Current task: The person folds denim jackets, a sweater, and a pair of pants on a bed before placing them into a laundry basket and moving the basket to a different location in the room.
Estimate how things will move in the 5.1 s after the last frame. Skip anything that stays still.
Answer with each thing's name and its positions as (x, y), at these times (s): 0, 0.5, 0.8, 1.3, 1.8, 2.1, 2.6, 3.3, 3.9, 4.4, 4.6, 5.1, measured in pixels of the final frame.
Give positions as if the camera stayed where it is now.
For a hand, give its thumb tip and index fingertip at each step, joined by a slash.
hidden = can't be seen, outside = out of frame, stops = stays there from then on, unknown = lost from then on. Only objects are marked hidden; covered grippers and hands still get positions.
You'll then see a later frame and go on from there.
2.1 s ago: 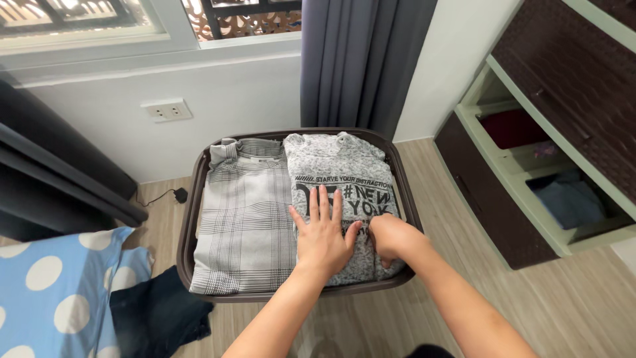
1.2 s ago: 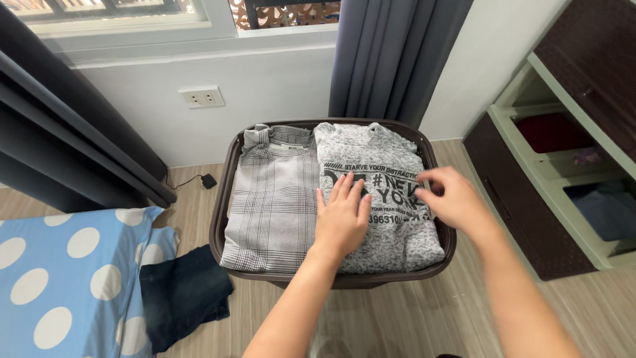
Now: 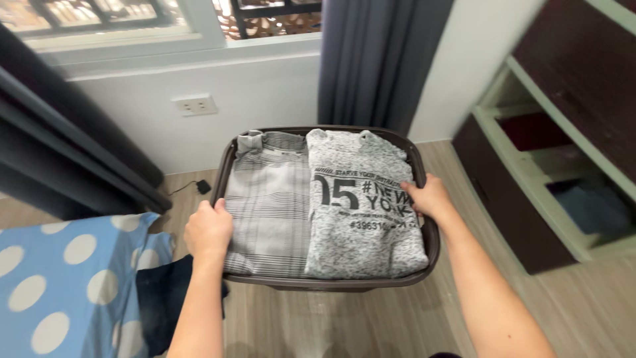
brown laundry basket with folded clothes: (324, 207) (360, 229) (405, 246) (451, 297) (453, 321) (453, 325) (455, 333) (449, 312) (483, 328) (500, 317) (508, 326) (479, 343)
left hand: (221, 201)/(212, 212) (258, 199)/(248, 210) (300, 194)/(290, 203) (355, 203)/(343, 209) (364, 214)/(354, 209) (362, 220)/(370, 184) (358, 224)/(375, 188) (352, 204)/(362, 177) (362, 252)/(356, 233) (391, 274)/(389, 254) (402, 298)/(398, 274) (371, 257)/(362, 230)
right hand: (403, 185)/(413, 186) (448, 219)/(455, 224) (497, 254)/(506, 261) (552, 343)/(559, 350) outside outside outside outside outside outside outside outside

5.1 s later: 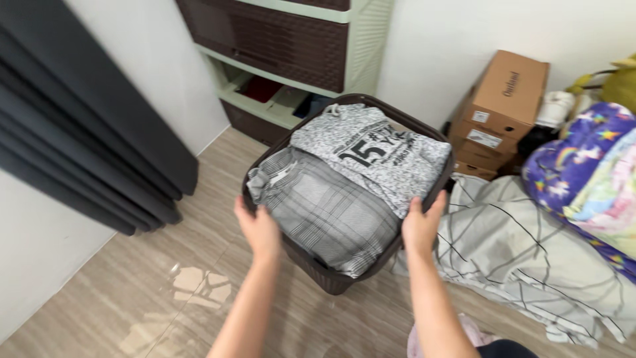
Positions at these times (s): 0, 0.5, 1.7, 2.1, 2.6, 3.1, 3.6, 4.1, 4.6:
brown laundry basket with folded clothes: (348, 189) (351, 193) (425, 130) (445, 112) (445, 112) (441, 117) (597, 152) stops
left hand: (262, 206)/(242, 195) (259, 211)/(252, 187) (320, 186)/(301, 163) (339, 161)/(323, 139) (351, 150)/(335, 129) (356, 143)/(333, 133) (476, 194)/(467, 163) (519, 247)/(509, 214) (509, 225)/(498, 194)
right hand: (416, 197)/(443, 189) (393, 233)/(415, 203) (449, 181)/(460, 153) (466, 163)/(477, 137) (476, 157)/(484, 136) (465, 172)/(479, 161) (528, 249)/(554, 227) (535, 285)/(560, 266) (531, 267)/(555, 247)

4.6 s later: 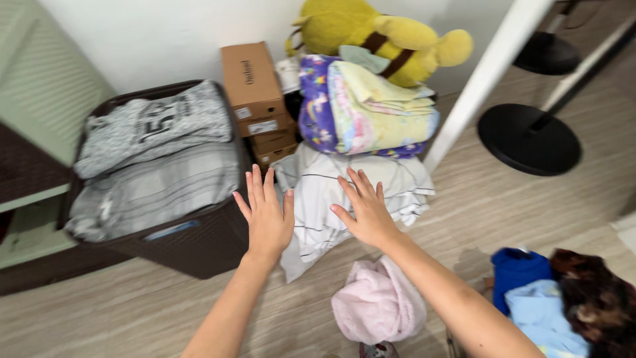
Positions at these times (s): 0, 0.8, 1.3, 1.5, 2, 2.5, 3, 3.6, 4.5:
brown laundry basket with folded clothes: (159, 169) (144, 147) (120, 158) (112, 155) (107, 138) (88, 109) (68, 43) (73, 2) outside
left hand: (291, 193)/(269, 171) (226, 201)/(211, 191) (211, 195)/(218, 194) (207, 194)/(216, 191) (206, 186)/(213, 184) (197, 173)/(208, 171) (180, 139)/(190, 136) (178, 111)/(189, 112) (156, 89)/(161, 87)
right hand: (333, 209)/(341, 179) (261, 202)/(251, 180) (257, 191)/(258, 184) (256, 191)/(255, 184) (254, 184)/(250, 176) (251, 173)/(244, 168) (234, 139)/(225, 133) (230, 114)/(224, 108) (205, 91)/(198, 84)

